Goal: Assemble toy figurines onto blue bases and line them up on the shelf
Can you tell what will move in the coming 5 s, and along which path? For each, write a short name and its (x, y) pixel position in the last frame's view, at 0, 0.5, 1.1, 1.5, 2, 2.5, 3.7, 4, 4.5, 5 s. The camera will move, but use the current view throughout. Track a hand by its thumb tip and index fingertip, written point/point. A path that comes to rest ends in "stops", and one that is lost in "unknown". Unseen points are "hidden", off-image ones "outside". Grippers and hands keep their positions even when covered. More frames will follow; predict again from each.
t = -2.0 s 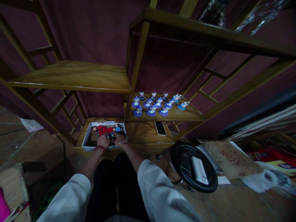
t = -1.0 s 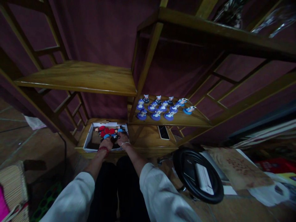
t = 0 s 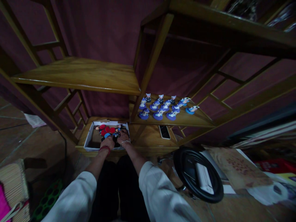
round blue base: (107, 135) (107, 135) (107, 135) (107, 135) (108, 135) (107, 134) (112, 137) stops

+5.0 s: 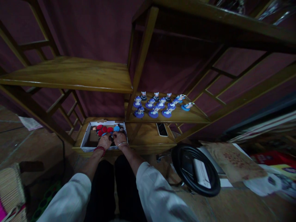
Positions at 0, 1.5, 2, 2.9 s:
round blue base: (110, 137) (104, 135) stops

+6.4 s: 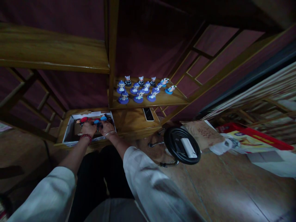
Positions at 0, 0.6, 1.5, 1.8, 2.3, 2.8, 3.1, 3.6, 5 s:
left hand: (95, 124)/(95, 122) (97, 126)/(97, 124) (98, 124)/(98, 127) (98, 124)/(97, 127) (97, 126)/(98, 125) (90, 123)/(91, 121) (96, 123)/(97, 122) (98, 124)/(99, 123) (82, 127)/(84, 124)
right hand: (100, 127)/(100, 123) (99, 129)/(98, 122) (99, 128)/(100, 122) (100, 127)/(100, 121) (100, 126)/(102, 120) (98, 126)/(101, 120) (98, 128)/(99, 120) (99, 129)/(98, 120) (92, 126)/(87, 118)

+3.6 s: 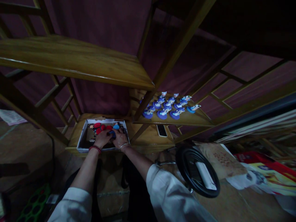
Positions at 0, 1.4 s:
left hand: (112, 134)/(112, 132) (96, 134)/(98, 130)
right hand: (112, 139)/(112, 129) (105, 134)/(101, 124)

